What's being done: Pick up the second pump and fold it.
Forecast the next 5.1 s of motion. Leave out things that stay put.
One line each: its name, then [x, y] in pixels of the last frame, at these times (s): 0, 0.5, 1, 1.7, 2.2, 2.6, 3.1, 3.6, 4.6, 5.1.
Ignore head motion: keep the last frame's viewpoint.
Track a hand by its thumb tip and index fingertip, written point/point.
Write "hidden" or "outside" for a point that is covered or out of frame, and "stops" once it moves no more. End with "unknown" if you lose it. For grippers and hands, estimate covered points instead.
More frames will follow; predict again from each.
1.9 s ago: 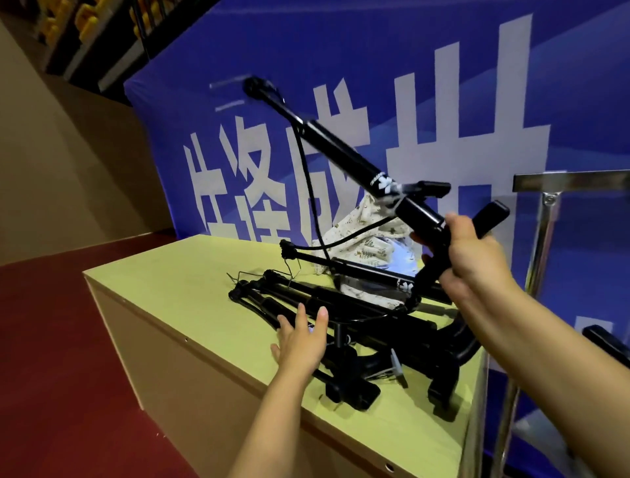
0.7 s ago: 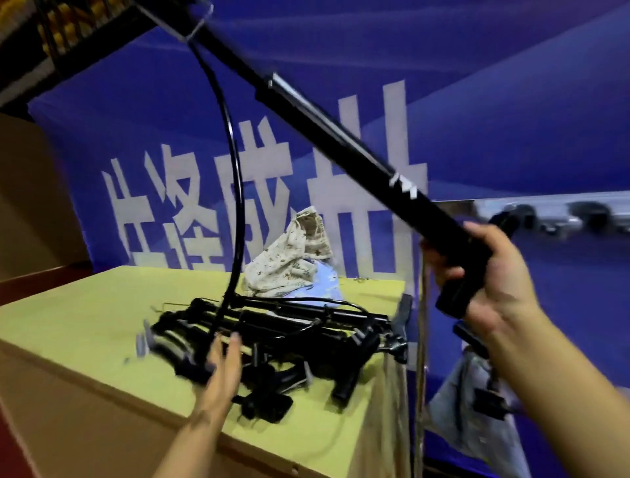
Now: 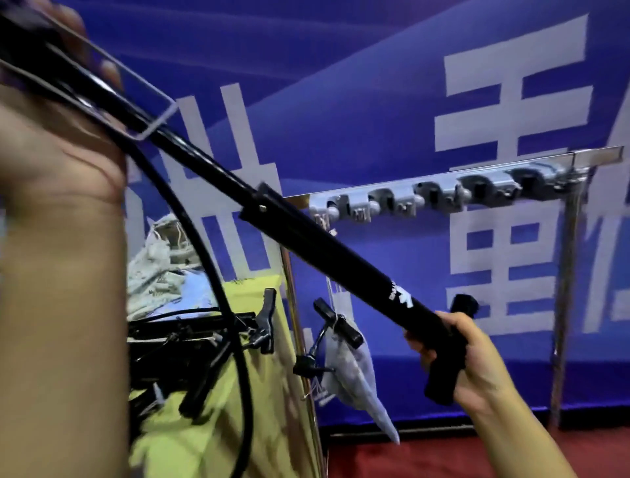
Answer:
black hand pump with hose: [310, 243] [348, 234] [339, 227] [368, 228] [432, 208] [489, 196] [511, 217] [574, 286] outside outside
right hand: [431, 307]/[414, 319] [447, 316]/[433, 312] [438, 299]/[437, 308] [486, 292]/[401, 275] [414, 324]/[400, 278] [412, 285]/[425, 252] [430, 276]/[449, 271] [503, 282]/[501, 287] [432, 418]/[426, 397] [390, 390]/[381, 408]

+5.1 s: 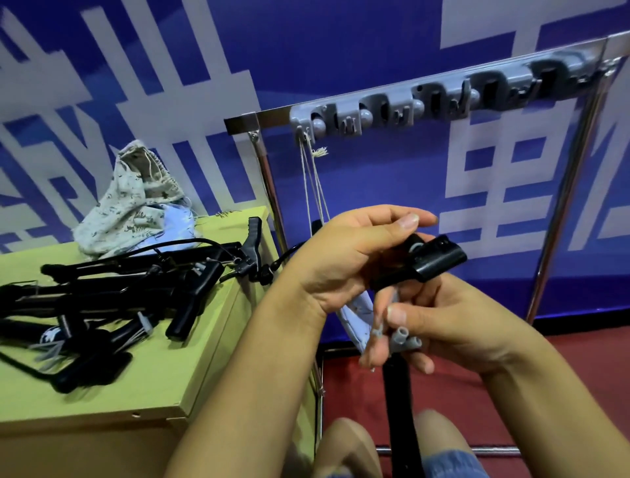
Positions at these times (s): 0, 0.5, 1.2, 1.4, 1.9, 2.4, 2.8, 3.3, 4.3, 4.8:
black hand pump with hose: [402, 419] [375, 330] [327, 247] [314, 234] [313, 217] [319, 245] [335, 336] [326, 360] [322, 364] [343, 336]
small metal inflation needle: hidden hidden hidden hidden hidden [223, 201] [232, 212] [268, 255] [249, 245] hidden
left hand: [413, 224]/[435, 227] [378, 218]/[402, 241] [219, 203]/[224, 205] [233, 214]/[237, 214] [237, 211]/[237, 212] [213, 172]/[213, 171] [306, 225]/[303, 218] [294, 268]/[292, 245] [266, 271]/[265, 245] [312, 312]/[290, 254]
right hand: [382, 302]/[371, 322] [334, 251]/[324, 257] [296, 194]/[291, 198] [285, 192]/[286, 195] [304, 190]/[295, 199] [301, 205]/[300, 209] [311, 219]/[297, 228] [300, 232]/[287, 230] [269, 246]/[262, 261] [256, 177]/[253, 182]

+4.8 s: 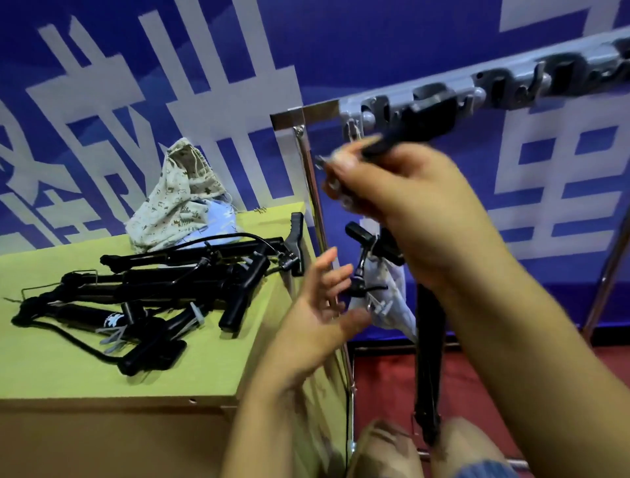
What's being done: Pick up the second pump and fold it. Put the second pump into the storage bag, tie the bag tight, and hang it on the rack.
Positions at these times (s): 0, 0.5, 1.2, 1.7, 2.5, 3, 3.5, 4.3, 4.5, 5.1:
black hand pump with hose: [430, 340] [374, 298] [329, 191] [321, 199] [329, 176] [379, 136] [511, 80] [446, 158] [491, 128] [448, 159]
leaf-print drawstring bag: hidden hidden hidden [195, 206] outside [241, 115] [389, 261] [394, 283] [356, 289] [402, 284]
left hand: [386, 312]/[349, 251] [399, 255]/[382, 254] [207, 204]/[196, 217] [202, 210]/[193, 206] outside outside [319, 253]/[338, 256] [349, 221]/[363, 222] [295, 186]/[309, 190] [411, 224]/[414, 200]
right hand: [333, 170]/[333, 176] [461, 47]/[415, 84] [316, 231]/[319, 221] [310, 240]/[315, 231] [292, 222]/[299, 204] [315, 192]/[333, 169] [418, 181]/[433, 154] [400, 226]/[413, 207] [428, 208]/[446, 188] [385, 221]/[402, 205]

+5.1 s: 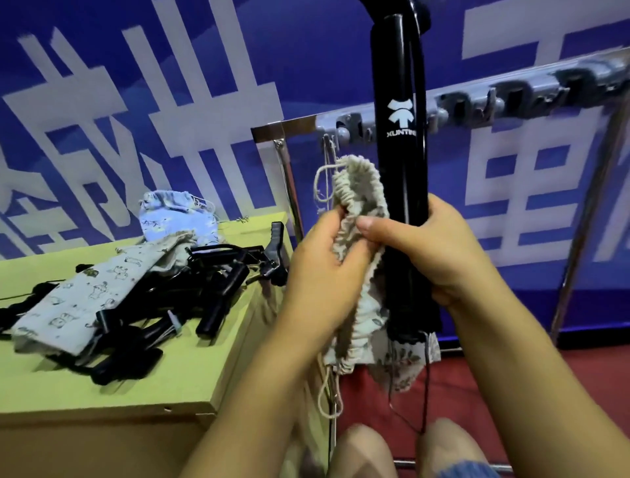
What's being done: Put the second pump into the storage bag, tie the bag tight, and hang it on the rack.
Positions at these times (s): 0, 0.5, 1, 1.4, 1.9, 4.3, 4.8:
black hand pump with hose: [404, 172] [482, 155] [493, 170] [508, 113] [515, 170] [497, 273] [475, 274]
leaf-print drawstring bag: [366, 286] [373, 340] [362, 329] [430, 410] [412, 374] [436, 340] [442, 339]
left hand: [373, 231]/[375, 209] [263, 296]/[267, 296] [294, 278]/[324, 269] [399, 319]/[407, 327] [365, 269]/[385, 271] [299, 275]/[312, 266] [300, 283]/[294, 277]
right hand: [350, 228]/[366, 214] [442, 224]/[458, 205] [442, 235]/[469, 212] [558, 32]/[501, 70] [467, 189]/[475, 176] [453, 240]/[488, 249] unknown

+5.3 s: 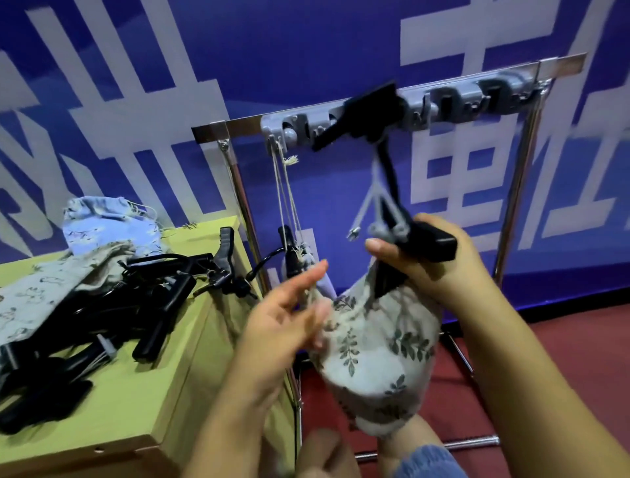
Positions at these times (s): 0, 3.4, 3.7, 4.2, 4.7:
black hand pump with hose: [396, 271] [272, 284] [267, 305] [292, 307] [305, 304]
leaf-print drawstring bag: [379, 355] [334, 367] [334, 364] [366, 351] [360, 352]
left hand: [334, 303]/[325, 263] [314, 292]/[294, 297] [317, 324]/[278, 327] [244, 290]/[254, 264] [253, 278]/[264, 246]
right hand: [361, 244]/[393, 245] [432, 234]/[416, 236] [396, 255]/[429, 263] [442, 224]/[424, 216] [411, 240]/[418, 247]

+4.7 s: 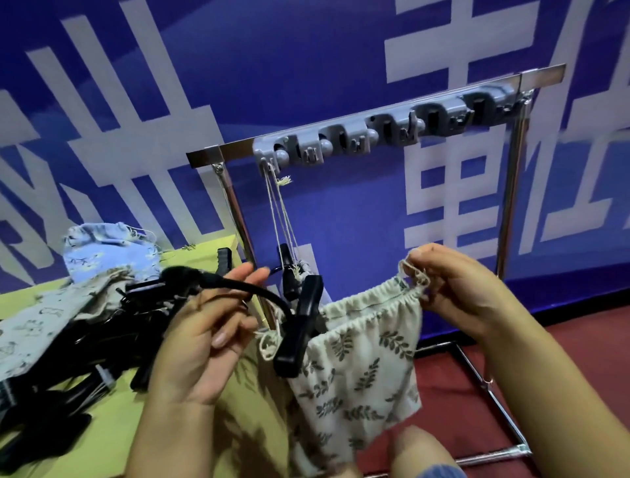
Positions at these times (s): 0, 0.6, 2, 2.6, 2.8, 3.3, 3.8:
black hand pump with hose: [300, 327] [286, 329] [296, 318] [326, 270] [331, 291] [352, 317] [346, 287]
leaf-print drawstring bag: [356, 375] [356, 369] [352, 388] [374, 356] [369, 373] [367, 341] [353, 316]
left hand: [245, 305]/[256, 270] [226, 309]/[234, 288] [187, 311]/[146, 263] [85, 281]/[114, 275] [82, 270]/[116, 274] [298, 95]/[281, 129] [299, 140]/[313, 165]
right hand: [403, 256]/[411, 263] [415, 281]/[428, 264] [387, 265]/[410, 199] [490, 216]/[445, 229] [478, 207]/[437, 225] [276, 133]/[266, 164] [307, 158]/[309, 169]

